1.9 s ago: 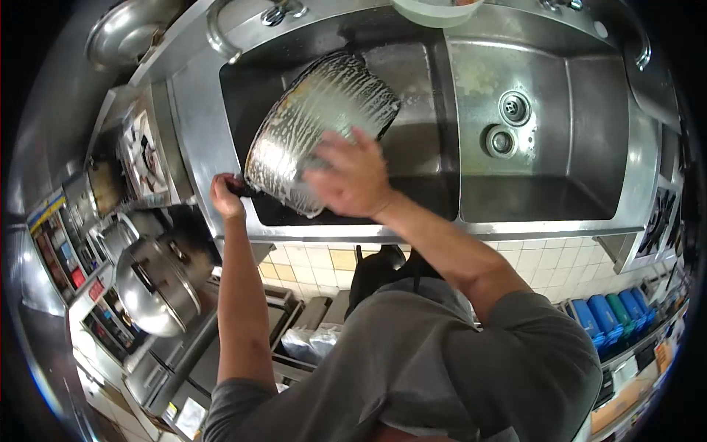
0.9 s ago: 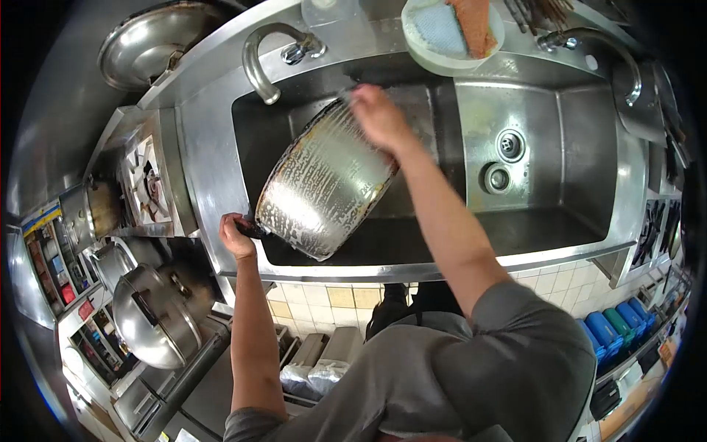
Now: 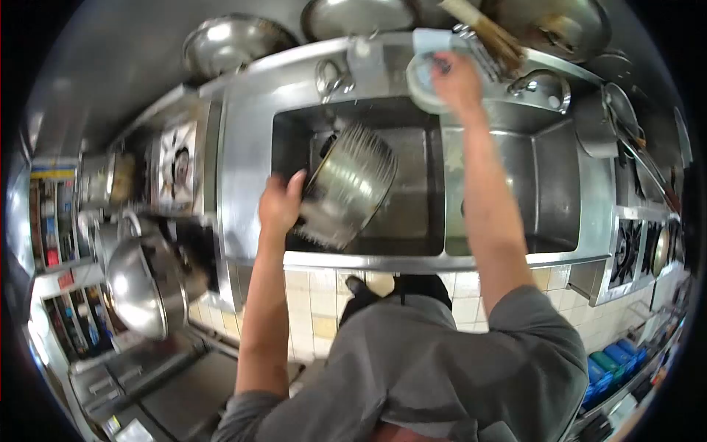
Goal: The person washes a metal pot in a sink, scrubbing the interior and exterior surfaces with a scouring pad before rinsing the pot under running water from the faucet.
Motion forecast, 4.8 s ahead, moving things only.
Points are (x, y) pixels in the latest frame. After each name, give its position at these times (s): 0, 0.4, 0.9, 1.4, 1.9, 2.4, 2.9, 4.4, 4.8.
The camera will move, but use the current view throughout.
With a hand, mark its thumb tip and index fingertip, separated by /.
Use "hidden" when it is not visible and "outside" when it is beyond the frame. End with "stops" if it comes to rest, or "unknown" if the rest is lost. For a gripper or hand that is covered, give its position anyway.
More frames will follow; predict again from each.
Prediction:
large steel pot with black handles: (345, 186) (358, 183) (353, 195) (355, 183) (359, 168) (361, 162) (366, 164) (351, 182) (376, 187)
steel wool scouring pad: (441, 64) (430, 83) (364, 170) (365, 187) (382, 150) hidden hidden (358, 171) (358, 167)
left hand: (303, 171)/(282, 178) (343, 143)/(330, 142) (339, 146)/(325, 142) (340, 142)/(328, 139) (340, 143)/(328, 144) (337, 143)/(327, 142) (340, 143)/(330, 141) (319, 138)/(309, 134) (366, 213)/(364, 197)
right hand: (433, 65)/(439, 54) (419, 77)/(421, 65) (355, 177)/(356, 170) (363, 191)/(362, 188) (368, 154)/(370, 151) (353, 121)/(351, 123) (359, 123)/(357, 122) (362, 181)/(356, 176) (398, 196)/(400, 183)

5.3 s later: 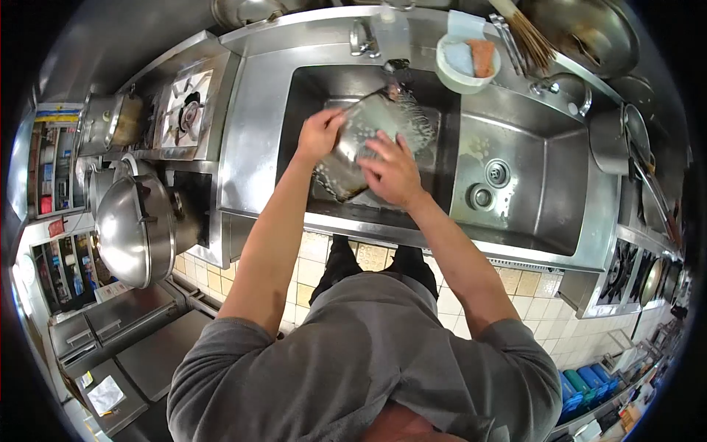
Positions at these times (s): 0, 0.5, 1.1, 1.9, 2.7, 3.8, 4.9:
large steel pot with black handles: (372, 141) (356, 151) (363, 149) (377, 172) (375, 158) (362, 159) (347, 109)
steel wool scouring pad: (394, 120) (405, 114) (368, 133) hidden (420, 115) (484, 50) (484, 50)
left hand: (341, 115)/(340, 107) (313, 144)/(319, 134) (306, 155)/(311, 153) (361, 149)/(359, 149) (327, 141)/(333, 137) (364, 49)/(363, 38) (365, 86)/(330, 65)
right hand: (370, 165)/(364, 154) (370, 108)/(371, 102) (322, 149)/(322, 141) (429, 154)/(437, 149) (402, 107)/(402, 108) (352, 119)/(359, 119) (324, 32)/(330, 54)

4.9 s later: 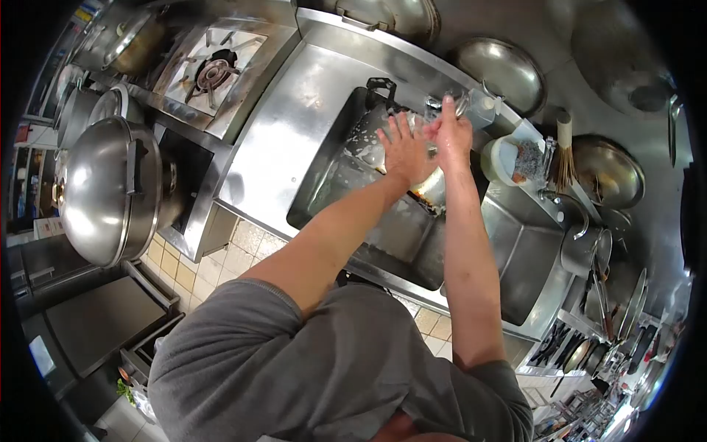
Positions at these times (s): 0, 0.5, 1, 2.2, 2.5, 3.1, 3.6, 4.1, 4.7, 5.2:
large steel pot with black handles: (400, 158) (392, 147) (396, 149) (415, 160) (415, 160) (410, 156) (405, 158) (400, 200) (392, 178) (391, 196)
left hand: (437, 153)/(414, 115) (423, 145)/(410, 117) (428, 145)/(411, 115) (451, 140)/(450, 132) (448, 130)/(438, 120) (385, 147)/(379, 144) (394, 81)/(374, 80) (390, 101)/(397, 101) (460, 205)/(451, 188) (457, 270)/(466, 259)
right hand: (447, 96)/(434, 115) (403, 51)/(392, 60) (410, 78)/(398, 89) (464, 135)/(443, 121) (465, 124)/(443, 112) (429, 113)/(425, 112) (474, 105)/(447, 105) (409, 87)/(400, 102) (424, 106)/(417, 120) (402, 157)/(410, 161)

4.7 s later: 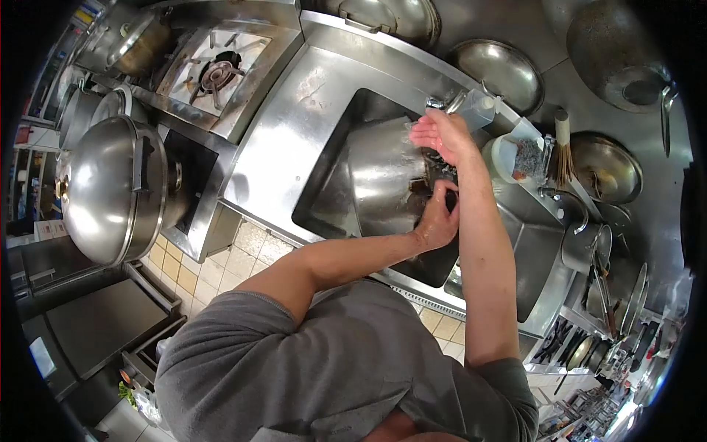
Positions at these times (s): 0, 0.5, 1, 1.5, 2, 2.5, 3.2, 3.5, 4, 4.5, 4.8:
large steel pot with black handles: (395, 177) (394, 195) (384, 180) (383, 175) (390, 177) (399, 182) (383, 185) (386, 189) (383, 191) (410, 204) (409, 199)
left hand: (463, 200)/(454, 184) (461, 265)/(470, 254) (402, 196)/(410, 173) (411, 194)/(418, 164) (414, 144)/(388, 113) (420, 144)/(394, 111) (411, 156)/(387, 121) (419, 165)/(398, 126) (415, 105)/(402, 99) (464, 136)/(457, 140) (435, 139)/(432, 139)
right hand: (427, 105)/(420, 119) (405, 155)/(413, 160) (443, 164)/(440, 176) (470, 117)/(446, 108) (406, 74)/(395, 86) (417, 94)/(407, 107) (434, 106)/(429, 113) (430, 104)/(414, 105) (421, 191)/(421, 203) (414, 240)/(415, 245) (415, 252)/(411, 249)

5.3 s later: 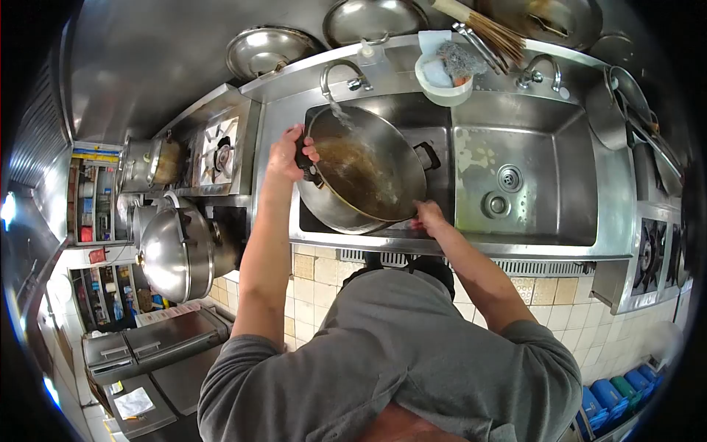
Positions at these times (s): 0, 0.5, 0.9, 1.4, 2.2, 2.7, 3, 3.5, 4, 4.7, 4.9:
large steel pot with black handles: (362, 168) (318, 174) (292, 160) (264, 157) (352, 180) (361, 155) (379, 158) (355, 148) (353, 150) (369, 151) (362, 146)
left hand: (299, 123)/(301, 124) (209, 150)/(217, 150) (214, 142)/(217, 123) (325, 110)/(320, 90) (262, 140)/(278, 142) (347, 99)/(350, 109) (355, 73)/(359, 82) (301, 87)/(301, 93) (283, 116)/(280, 125) (277, 166)/(280, 177) (274, 157)/(279, 164)
right hand: (413, 198)/(415, 202) (400, 190)/(397, 180) (360, 186)/(357, 176) (315, 212)/(315, 217) (458, 120)/(459, 114) (334, 215)/(375, 162) (377, 270)/(418, 246) (404, 223)/(412, 217) (427, 179)/(420, 183) (441, 175)/(430, 174) (435, 171)/(425, 172)

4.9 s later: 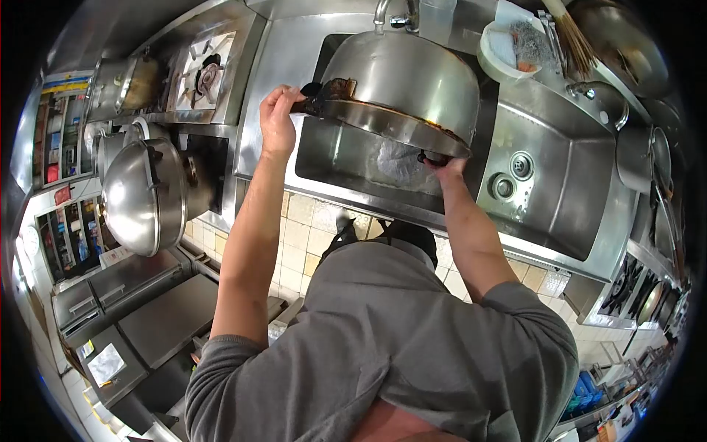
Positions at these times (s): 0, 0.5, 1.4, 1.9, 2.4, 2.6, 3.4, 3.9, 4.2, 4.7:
large steel pot with black handles: (398, 95) (397, 101) (358, 116) (365, 107) (363, 106) (366, 105) (350, 109) (354, 107) (354, 111) (344, 113)
steel wool scouring pad: (531, 44) (531, 44) (531, 44) (531, 44) (531, 44) (531, 44) (403, 87) (427, 107) (448, 174) (401, 83)
left hand: (292, 88)/(298, 99) (273, 110)/(281, 118) (342, 123)/(342, 135) (346, 129)/(346, 137) (348, 132)/(346, 137) (348, 127)/(346, 134) (346, 123)/(345, 141) (350, 126)/(347, 142) (346, 132)/(347, 148) (346, 133)/(345, 142)
right hand: (461, 140)/(447, 137) (472, 150)/(462, 142) (422, 145)/(429, 142) (420, 141)/(426, 141) (442, 110)/(448, 112) (522, 58)/(534, 54) (416, 88)/(400, 82) (418, 110)/(412, 105) (434, 156)/(432, 149) (403, 90)/(400, 76)

